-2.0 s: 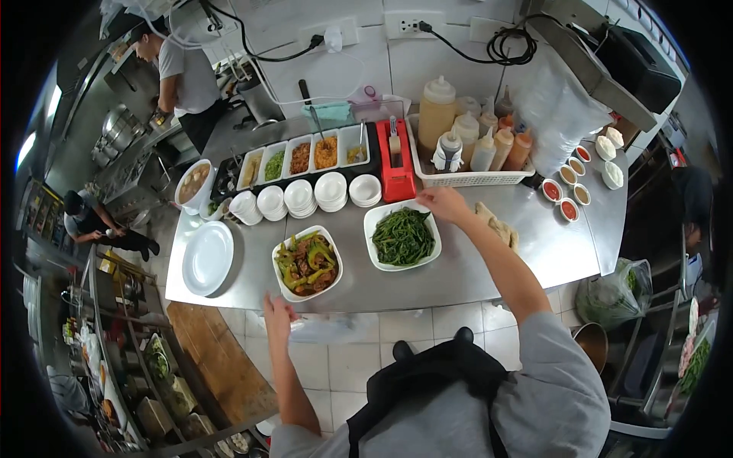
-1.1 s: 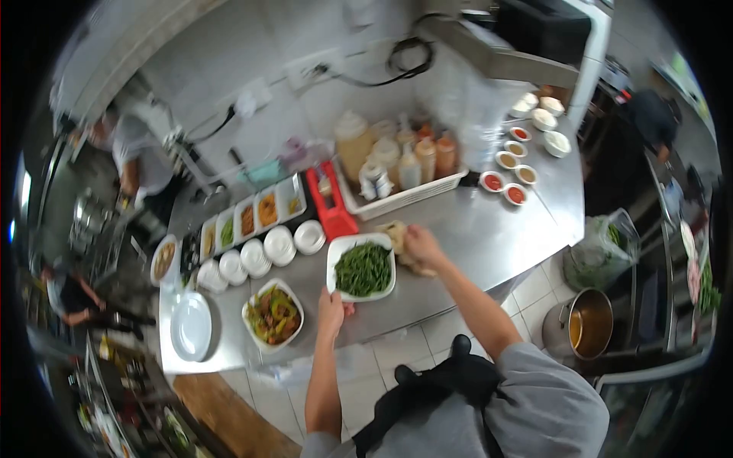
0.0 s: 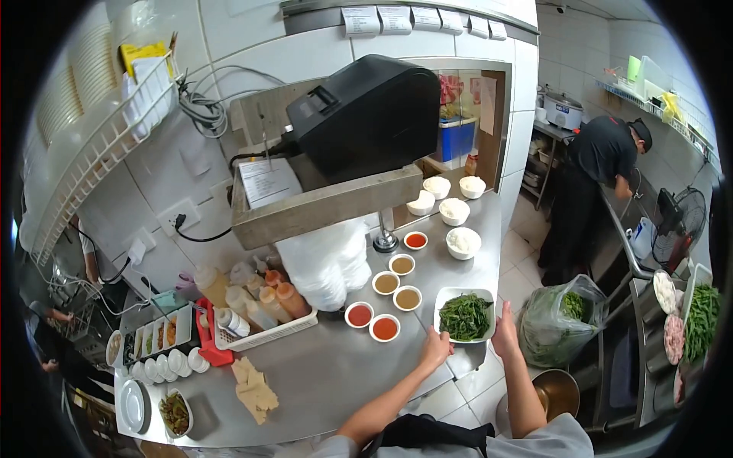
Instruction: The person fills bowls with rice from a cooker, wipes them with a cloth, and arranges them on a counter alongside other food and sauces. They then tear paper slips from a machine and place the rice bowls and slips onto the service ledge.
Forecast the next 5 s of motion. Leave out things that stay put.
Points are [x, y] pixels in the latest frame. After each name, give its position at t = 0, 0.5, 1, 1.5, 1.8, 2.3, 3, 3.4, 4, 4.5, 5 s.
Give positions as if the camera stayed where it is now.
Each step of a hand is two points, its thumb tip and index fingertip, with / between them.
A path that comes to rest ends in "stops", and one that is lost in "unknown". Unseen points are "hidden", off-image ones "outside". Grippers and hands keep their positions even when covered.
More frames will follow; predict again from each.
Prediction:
square white bowl of leafy greens: [465, 316] [460, 292] stops
square white bowl of meat and pepper stir-fry: [175, 414] [175, 414] [175, 414] [175, 414] [175, 414] [174, 415] [216, 427] [216, 426] stops
beige wiping cloth: [254, 389] [254, 389] [254, 389] [254, 389] [254, 389] [241, 383] [210, 393] [217, 392] [222, 388] stops
left hand: [444, 333]/[440, 333] [444, 321]/[432, 317] [448, 331]/[440, 317] [380, 402]/[392, 404] outside/[228, 455] [173, 437]/[174, 432] [192, 428]/[197, 421] [193, 428]/[198, 422] [194, 430]/[198, 423] [197, 433]/[201, 427] [200, 436]/[204, 431]
right hand: [508, 305]/[503, 304] [504, 284]/[498, 279] [501, 289]/[495, 282] [448, 325]/[443, 327] [274, 403]/[269, 402] [232, 395]/[234, 392] [193, 411]/[194, 412] [198, 398]/[199, 397] [202, 393]/[204, 388] [216, 397]/[219, 392] [228, 403]/[232, 401]

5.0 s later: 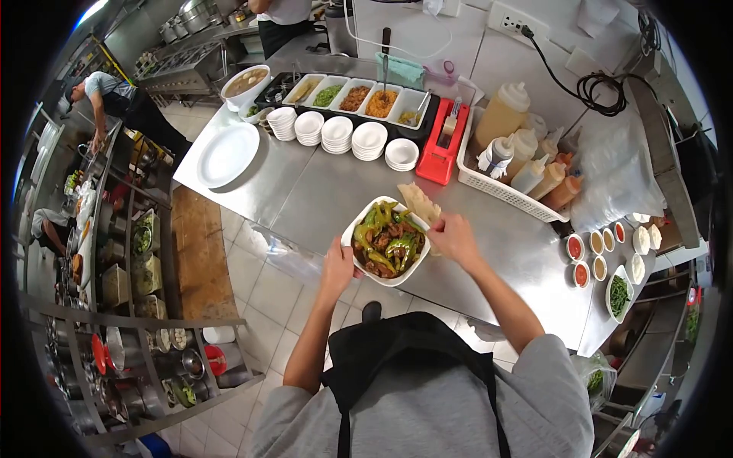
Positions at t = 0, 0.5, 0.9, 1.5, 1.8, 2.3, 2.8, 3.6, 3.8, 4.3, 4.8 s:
square white bowl of meat and pepper stir-fry: [387, 242] [390, 235] [391, 233] [400, 232] [406, 241] [418, 274] [417, 263] [451, 236] [478, 253] [556, 292] [588, 325]
beige wiping cloth: [421, 206] [436, 230] [446, 241] [444, 223] [460, 244] [396, 225] [458, 223] [472, 289] [538, 287] [539, 326] [530, 303]
left hand: [346, 247]/[349, 241] [356, 257]/[358, 251] [364, 260]/[364, 253] [363, 234]/[364, 218] [371, 253]/[370, 237] [382, 262]/[387, 252] [377, 253]/[386, 242] [412, 234]/[418, 222] [440, 244]/[449, 235] [528, 280]/[535, 270] [577, 315]/[574, 304]
right hand: [432, 234]/[436, 234] [437, 235]/[435, 230] [426, 274]/[424, 270] [451, 244]/[452, 227] [453, 259]/[456, 246] [424, 233]/[422, 225] [454, 222]/[448, 210] [489, 282]/[480, 269] [541, 292]/[541, 283] [528, 302]/[535, 293] [601, 373]/[611, 365]

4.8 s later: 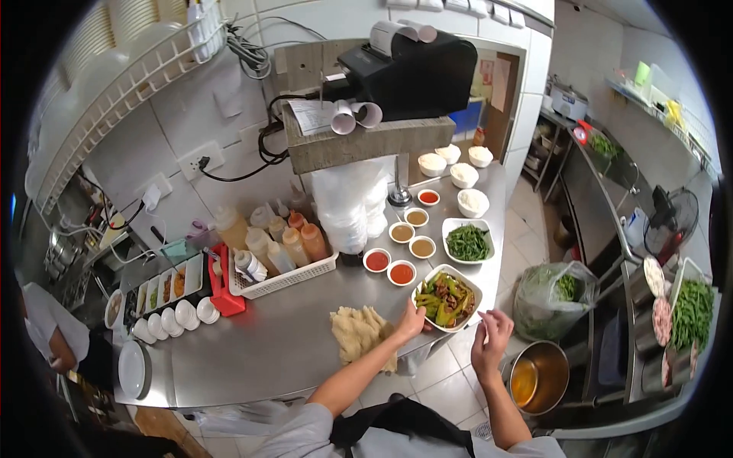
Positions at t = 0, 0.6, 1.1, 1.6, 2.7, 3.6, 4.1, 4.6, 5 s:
long curled paper slip: [356, 116] [356, 116] [335, 89] [267, 24] [298, 94] [306, 23] [310, 8] [332, 41] [319, 3]
printed paper slip: [401, 34] [390, 36] [381, 30] hidden [351, 38] [362, 15] [364, 16] outside [521, 67]
left hand: [422, 305]/[416, 298] [374, 134]/[362, 99] [319, 93]/[323, 86] [254, 46]/[252, 35] [270, 28]/[285, 59] outside/[339, 8] outside [361, 34]/[357, 37] outside
right hand: [480, 329]/[479, 315] [412, 35]/[415, 10] [390, 20]/[381, 4] [354, 9]/outside [379, 13]/[368, 6] outside [373, 14]/outside outside [532, 62]/[533, 56]

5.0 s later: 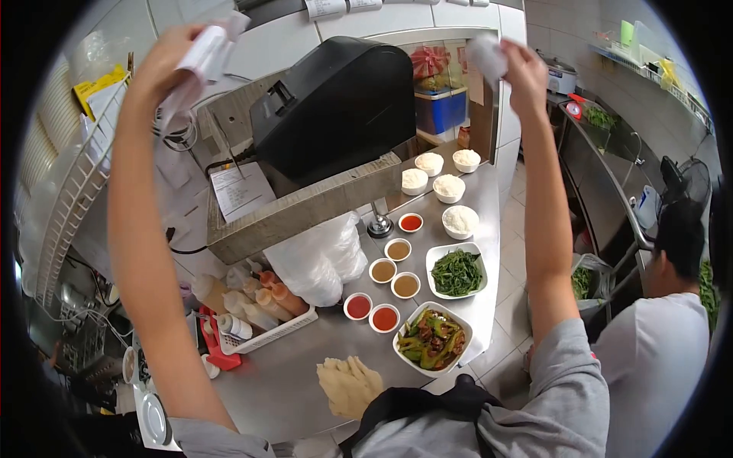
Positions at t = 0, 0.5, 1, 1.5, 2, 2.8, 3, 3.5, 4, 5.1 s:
long curled paper slip: [197, 63] [154, 342] outside outside outside outside outside outside [439, 251] [428, 260]
printed paper slip: [486, 56] [425, 157] [383, 164] [374, 183] [373, 182] [371, 179] [376, 182] stops
left hand: [215, 45]/[217, 42] [121, 227]/[114, 240] outside outside outside outside outside outside [425, 228]/[424, 232] [445, 223]/[447, 227]
right hand: [496, 48]/[496, 39] [425, 155]/[414, 151] [380, 164]/[371, 162] [375, 187]/[368, 185] [377, 188]/[375, 185] [369, 179]/[365, 174] [374, 185]/[366, 183] [373, 191]/[356, 186] [371, 174]/[367, 154] [459, 185]/[454, 182]

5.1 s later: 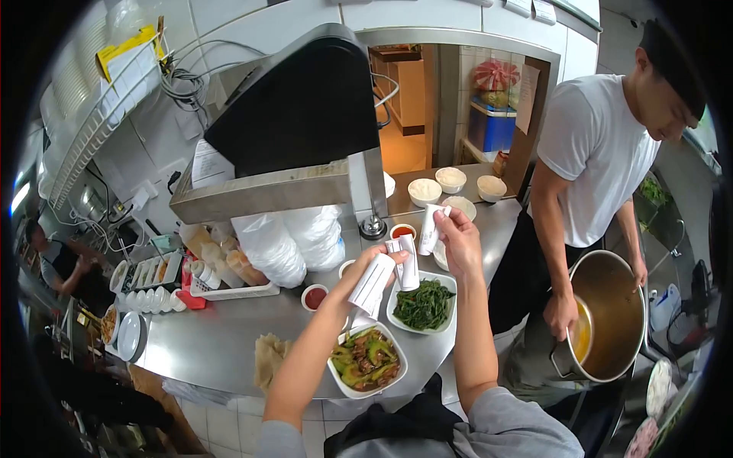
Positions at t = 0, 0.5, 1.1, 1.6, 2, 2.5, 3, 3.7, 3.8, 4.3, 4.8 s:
long curled paper slip: [371, 284] [344, 290] [316, 308] [341, 304] [333, 318] [362, 308] [508, 310] [517, 202] [526, 188] [550, 172] [555, 178]
printed paper slip: [431, 229] [419, 271] [377, 290] [385, 289] [376, 294] [409, 294] [549, 283] [555, 175] [566, 153] [564, 27] [564, 21]
small curled paper slip: [404, 261] [384, 271] hidden hidden hidden hidden hidden hidden hidden [570, 158] [567, 157]
left hand: [404, 251]/[408, 256] [380, 263]/[385, 267] [350, 293]/[358, 290] [371, 288]/[376, 291] [364, 308]/[375, 303] [398, 286]/[405, 296] [544, 282]/[533, 295] [541, 164]/[544, 172] [550, 156]/[551, 168] [567, 156]/[560, 166] [563, 158]/[561, 165]
right hand: [438, 214]/[438, 209] [435, 274]/[434, 260] [397, 307]/[383, 294] [381, 300]/[396, 297] [393, 297]/[395, 297] [430, 315]/[449, 294] [548, 293]/[555, 294] [563, 172]/[558, 169] [573, 148]/[571, 146] [565, 24]/[566, 18] [572, 16]/[573, 18]

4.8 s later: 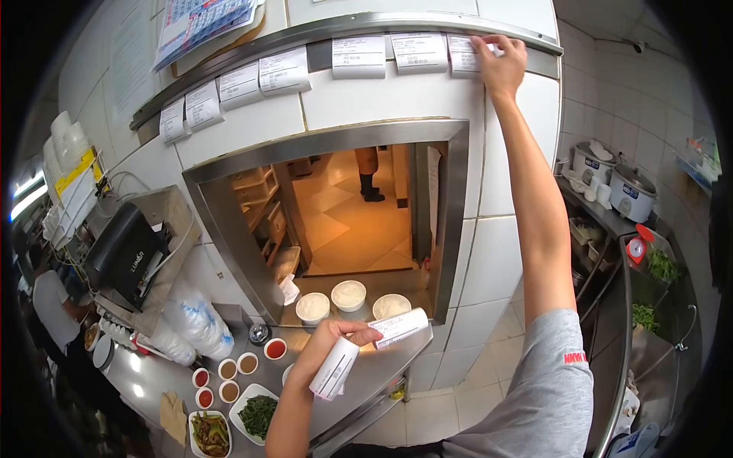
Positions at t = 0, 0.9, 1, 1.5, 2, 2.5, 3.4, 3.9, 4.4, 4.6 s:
long curled paper slip: [333, 369] outside outside hidden hidden hidden [71, 355] [72, 272] [119, 254] [68, 295]
small curled paper slip: [399, 329] [160, 433] [142, 441] hidden [80, 417] [85, 422] [80, 381] [92, 387] [91, 359] [82, 350]
left hand: [375, 335]/[379, 342] [157, 444]/[163, 444] [137, 447]/[143, 444] unknown
right hand: [475, 39]/[483, 43] [157, 433]/[157, 424] [138, 437]/[139, 432] unknown

